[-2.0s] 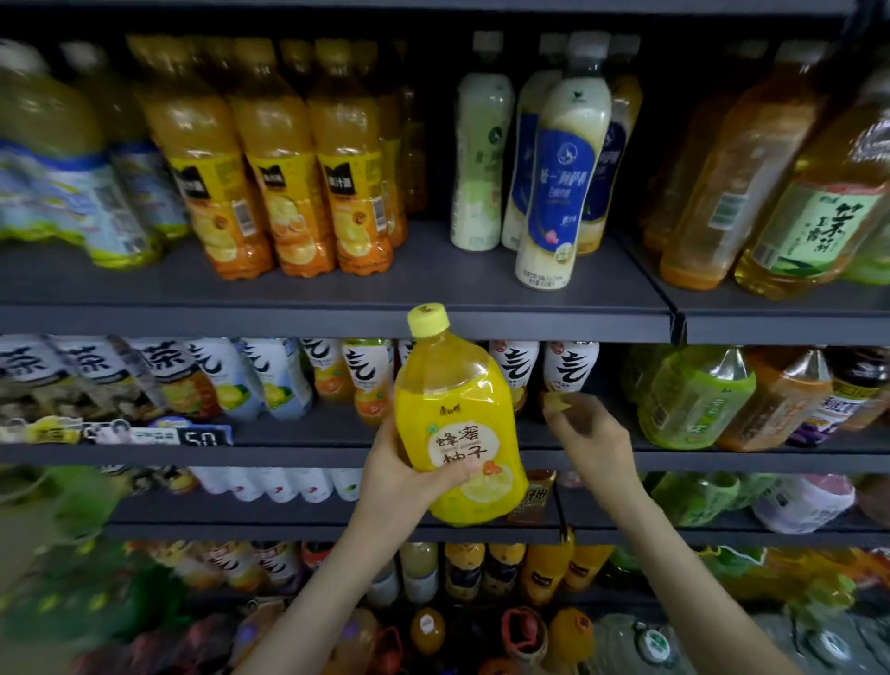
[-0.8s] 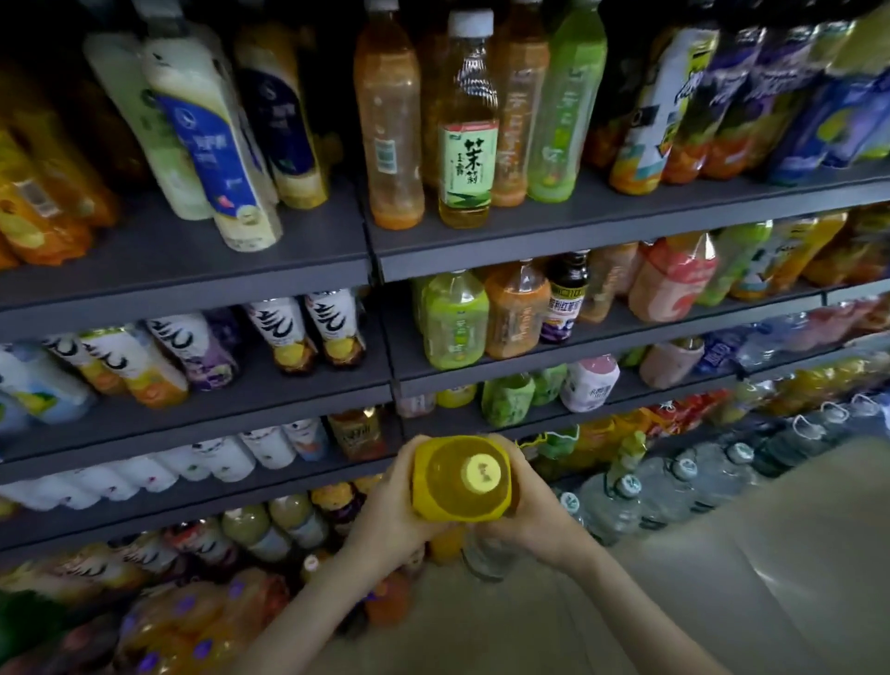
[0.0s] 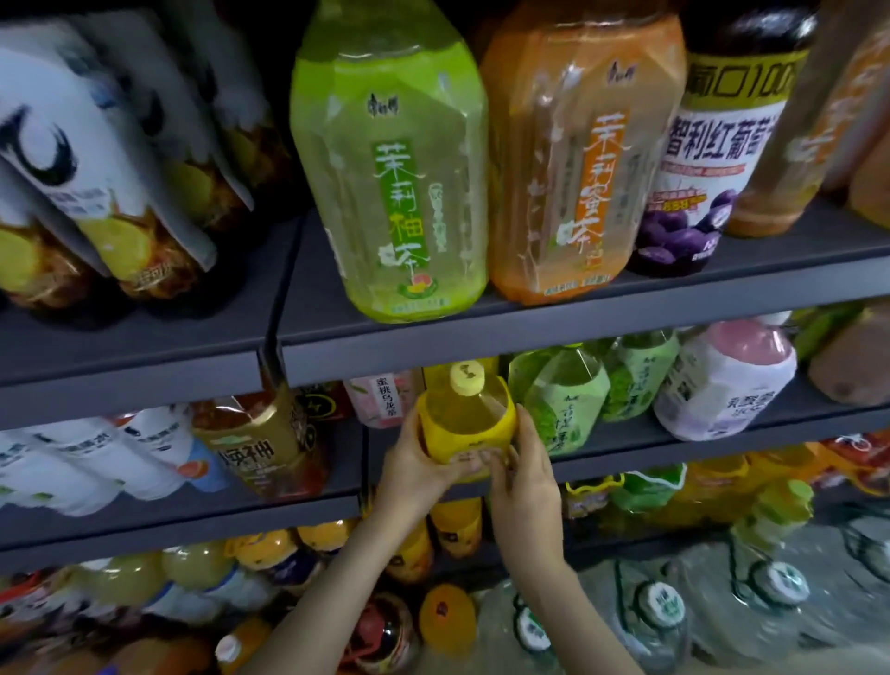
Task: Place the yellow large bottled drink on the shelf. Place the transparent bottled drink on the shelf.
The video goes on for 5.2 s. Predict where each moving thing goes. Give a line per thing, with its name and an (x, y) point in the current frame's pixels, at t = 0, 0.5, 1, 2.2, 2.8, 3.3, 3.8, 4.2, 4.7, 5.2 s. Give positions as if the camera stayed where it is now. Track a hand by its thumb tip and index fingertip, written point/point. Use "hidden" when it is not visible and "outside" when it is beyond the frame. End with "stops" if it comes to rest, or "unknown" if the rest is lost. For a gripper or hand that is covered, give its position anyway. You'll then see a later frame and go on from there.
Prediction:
left hand: (483, 462)/(443, 397) (463, 454)/(430, 433) (267, 378)/(292, 342) unknown
right hand: (488, 450)/(515, 401) (490, 458)/(510, 431) (298, 363)/(290, 345) unknown

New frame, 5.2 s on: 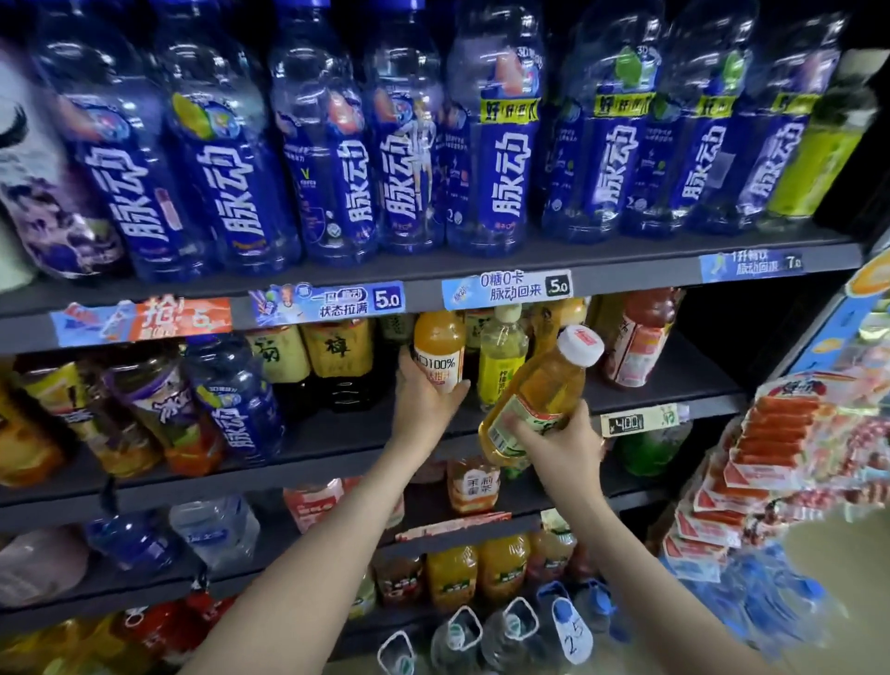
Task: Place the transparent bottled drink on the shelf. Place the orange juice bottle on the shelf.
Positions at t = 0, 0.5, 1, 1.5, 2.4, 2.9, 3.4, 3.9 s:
clear tea bottle with pale green label: (538, 397) (465, 381) (398, 346) (390, 352) (390, 352) hidden hidden hidden
orange juice bottle with white 100% label: (439, 351) (364, 420) (326, 412) (328, 441) outside hidden hidden hidden
left hand: (468, 385)/(413, 346) (407, 434)/(354, 407) (366, 438)/(315, 414) (363, 464)/(324, 436) outside unknown
right hand: (505, 416)/(542, 402) (439, 407)/(472, 387) (388, 366)/(429, 337) (321, 439)/(342, 423) outside unknown

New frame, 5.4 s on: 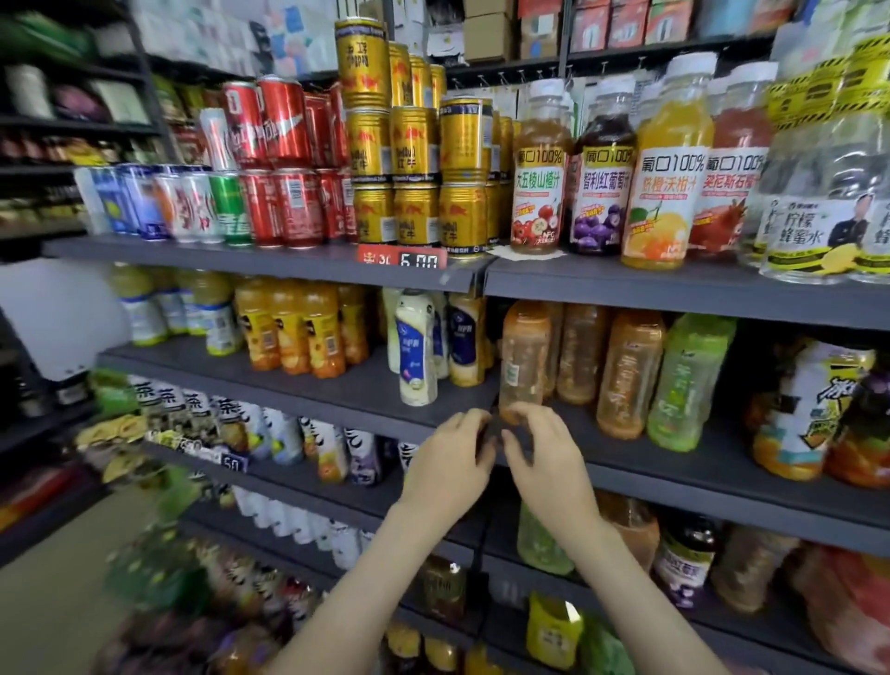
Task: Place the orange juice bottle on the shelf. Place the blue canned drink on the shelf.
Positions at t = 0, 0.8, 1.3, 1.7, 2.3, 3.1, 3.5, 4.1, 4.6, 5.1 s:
iced tea bottle with white and yellow label: (811, 406) (811, 406) (811, 406) (811, 406) (802, 400) outside outside outside outside outside
left hand: (494, 430)/(492, 407) (383, 432)/(386, 425) (618, 500)/(613, 475) (754, 499)/(738, 465) (834, 434)/(776, 407) outside outside outside outside outside
right hand: (504, 432)/(501, 408) (397, 444)/(403, 425) (647, 510)/(654, 486) (836, 537)/(867, 513) (858, 438)/(875, 411) outside outside outside outside outside

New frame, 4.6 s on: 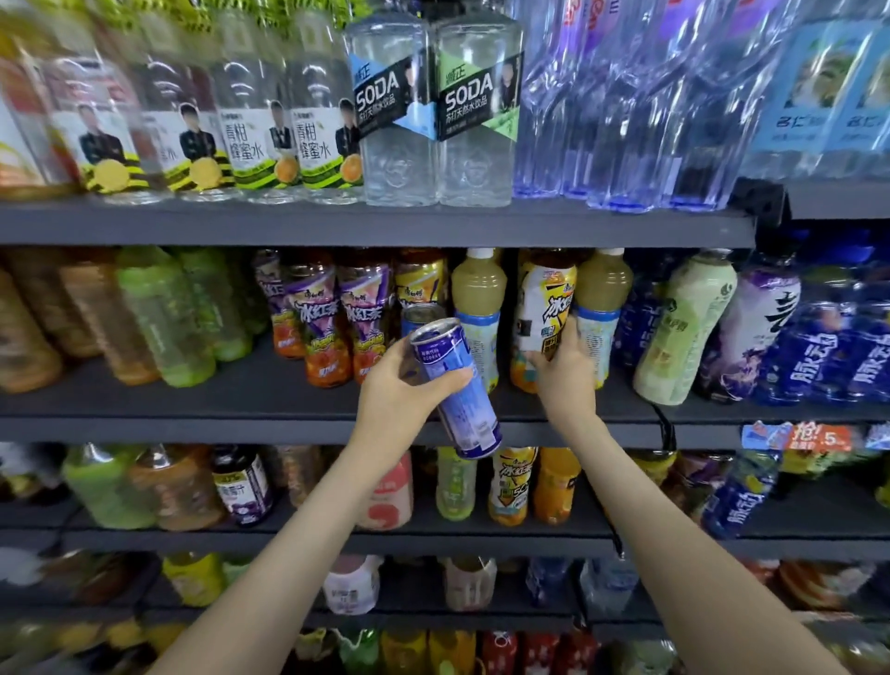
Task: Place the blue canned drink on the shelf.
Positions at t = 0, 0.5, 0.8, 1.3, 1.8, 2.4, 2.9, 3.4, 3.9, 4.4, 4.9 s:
blue and lavender almond drink can: (456, 388) (318, 490) (130, 545) outside outside outside outside outside stops
blue can with lemon picture and green rim: (421, 317) (421, 317) (421, 317) (421, 317) (421, 317) (421, 317) (421, 317) (421, 317) (421, 317) (421, 317) (425, 354)
left hand: (464, 372)/(444, 337) (281, 467)/(303, 472) (62, 576)/(113, 574) outside outside outside outside outside outside (199, 439)/(220, 418) (364, 400)/(376, 383)
right hand: (530, 351)/(569, 319) (314, 538)/(324, 455) (98, 595)/(105, 537) outside outside outside outside outside outside (243, 487)/(275, 464) (391, 377)/(429, 358)

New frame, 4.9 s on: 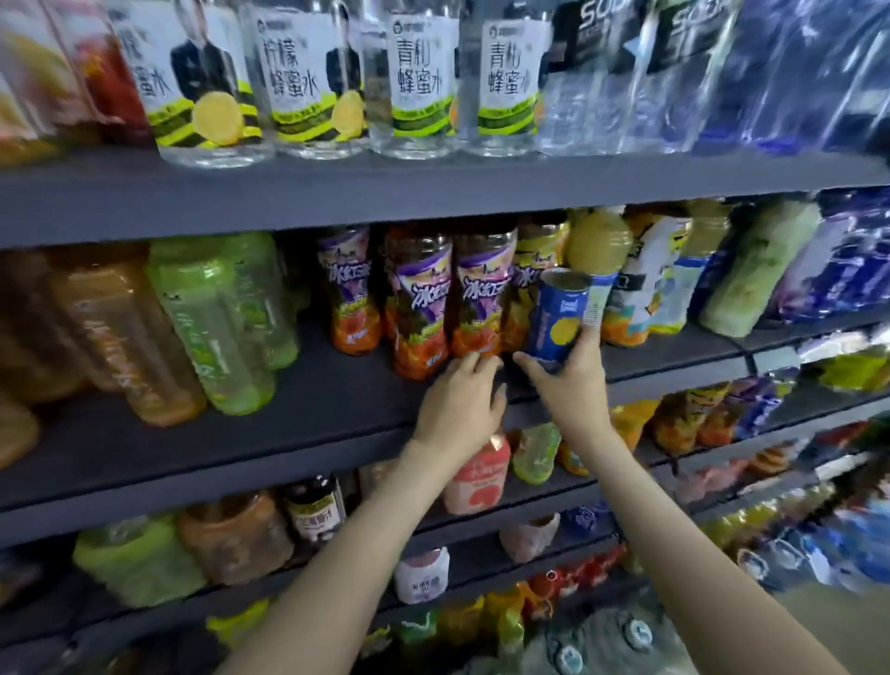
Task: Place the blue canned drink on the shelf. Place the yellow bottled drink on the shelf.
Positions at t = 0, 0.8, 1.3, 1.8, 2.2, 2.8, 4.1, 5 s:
blue can with lemon picture and green rim: (556, 320) (251, 531) hidden hidden hidden hidden hidden hidden
left hand: (503, 381)/(501, 361) (279, 516)/(275, 506) unknown
right hand: (517, 351)/(559, 323) (298, 466)/(251, 403) unknown

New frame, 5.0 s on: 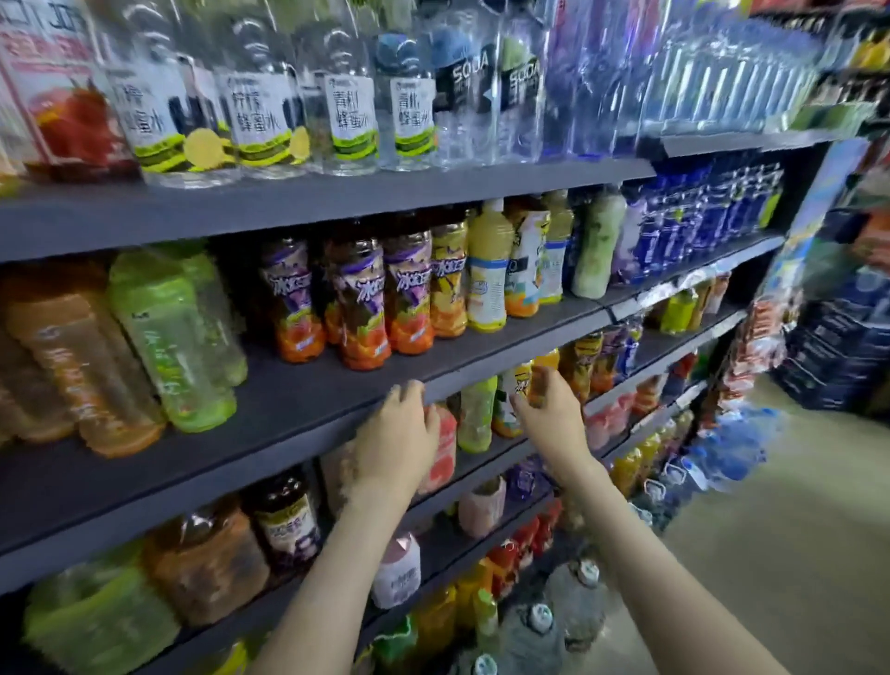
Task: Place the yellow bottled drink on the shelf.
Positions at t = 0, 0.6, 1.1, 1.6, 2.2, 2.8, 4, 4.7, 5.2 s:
pale yellow drink bottle with blue and white label: (488, 266) (493, 262) (513, 271) (520, 367) outside hidden hidden hidden hidden
left hand: (432, 400)/(419, 382) (447, 342)/(437, 339) (479, 341)/(465, 324) (519, 421)/(477, 380) outside unknown
right hand: (513, 388)/(529, 365) (476, 295)/(504, 280) (495, 299)/(506, 289) (503, 410)/(484, 394) outside unknown

